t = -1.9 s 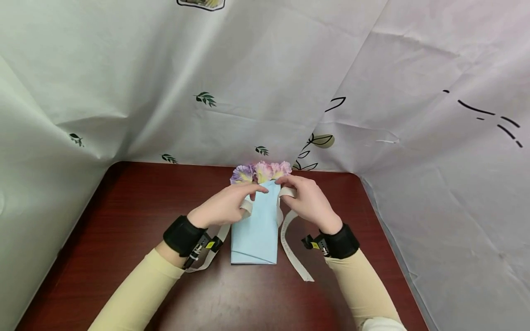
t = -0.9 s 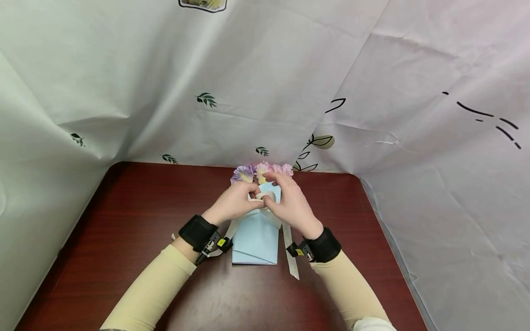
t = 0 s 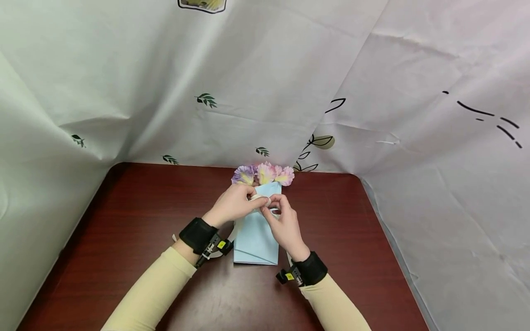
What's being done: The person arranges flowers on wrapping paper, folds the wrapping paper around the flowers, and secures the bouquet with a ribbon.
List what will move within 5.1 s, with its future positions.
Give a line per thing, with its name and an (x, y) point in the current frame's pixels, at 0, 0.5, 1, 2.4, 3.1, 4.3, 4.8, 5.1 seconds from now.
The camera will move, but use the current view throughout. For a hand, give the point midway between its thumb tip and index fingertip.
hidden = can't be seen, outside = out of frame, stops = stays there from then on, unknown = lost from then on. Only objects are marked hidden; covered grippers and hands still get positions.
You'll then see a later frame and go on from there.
cream ribbon: (265, 206) (258, 209) (258, 211) (259, 203) (258, 216) (257, 214) stops
left hand: (259, 205) (258, 199) (261, 190) (262, 197) (267, 215) (261, 218) (257, 220) (256, 219)
right hand: (266, 205) (265, 205) (265, 206) (255, 207) (265, 215) (262, 214) (263, 203) (266, 215)

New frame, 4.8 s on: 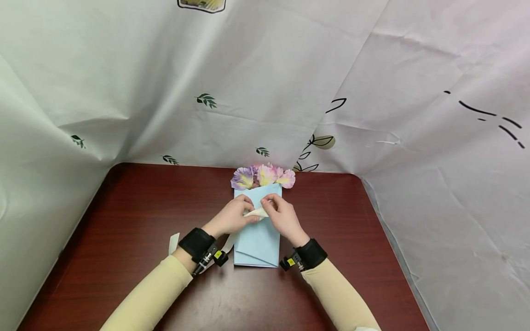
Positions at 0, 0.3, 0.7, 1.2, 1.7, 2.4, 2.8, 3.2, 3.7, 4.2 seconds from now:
left hand: (258, 221) (257, 219) (257, 221) (256, 217) (252, 216) (243, 214) (235, 211) (231, 208) (212, 204) (193, 206)
right hand: (263, 203) (267, 215) (261, 219) (275, 221) (272, 217) (281, 215) (282, 215) (286, 215) (294, 221) (306, 220)

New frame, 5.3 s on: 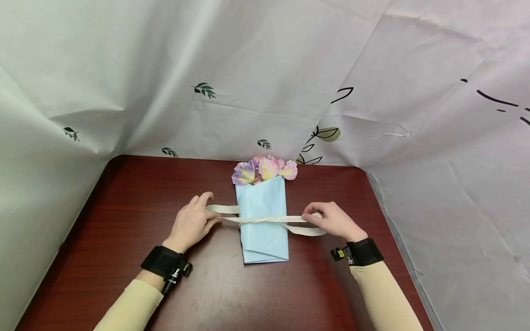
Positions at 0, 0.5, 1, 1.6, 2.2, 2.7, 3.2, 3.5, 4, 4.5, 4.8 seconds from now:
left hand: (219, 221) (214, 219) (215, 222) (230, 222) (231, 219) (233, 224) (225, 227) (217, 227) (204, 227) (199, 223) (194, 222)
right hand: (306, 219) (327, 222) (318, 223) (291, 234) (292, 221) (289, 222) (295, 224) (299, 224) (307, 226) (319, 227) (322, 227)

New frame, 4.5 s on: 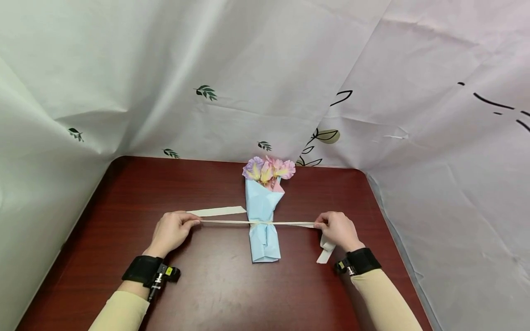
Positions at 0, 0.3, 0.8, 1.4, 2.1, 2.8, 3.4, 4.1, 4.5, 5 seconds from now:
left hand: (199, 222) (194, 222) (187, 222) (179, 224) (185, 228) (241, 218) (231, 228) (229, 219) (241, 215) (248, 212)
right hand: (317, 228) (320, 228) (325, 228) (328, 227) (326, 226) (289, 226) (287, 228) (297, 230) stops

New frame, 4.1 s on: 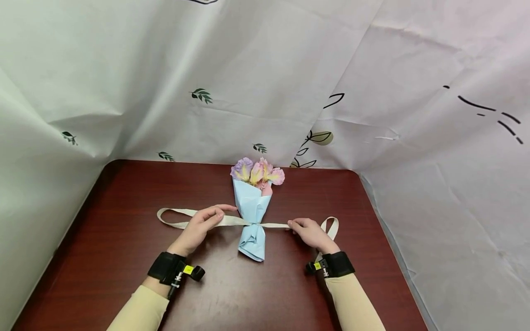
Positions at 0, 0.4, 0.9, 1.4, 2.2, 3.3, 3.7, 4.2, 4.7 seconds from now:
left hand: (226, 221) (238, 216) (245, 213) (244, 215) (245, 216) (252, 222) (255, 222) (253, 224) (250, 221)
right hand: (293, 231) (290, 230) (294, 231) (299, 232) (295, 213) (214, 194) (224, 192) (224, 199) (247, 223)

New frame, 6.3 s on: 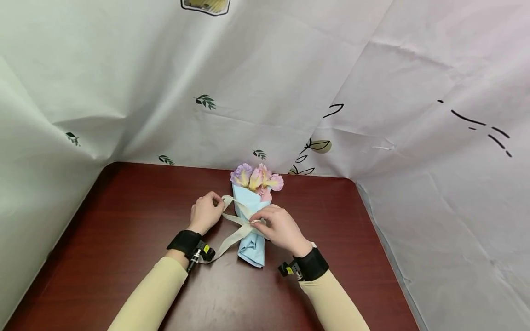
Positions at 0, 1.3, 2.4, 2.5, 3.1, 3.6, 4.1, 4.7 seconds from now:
left hand: (222, 203) (178, 183) (248, 225) (249, 229) (255, 214) stops
right hand: (252, 225) (253, 222) (253, 211) (254, 211) (254, 213) (257, 225) (258, 235) (262, 223)

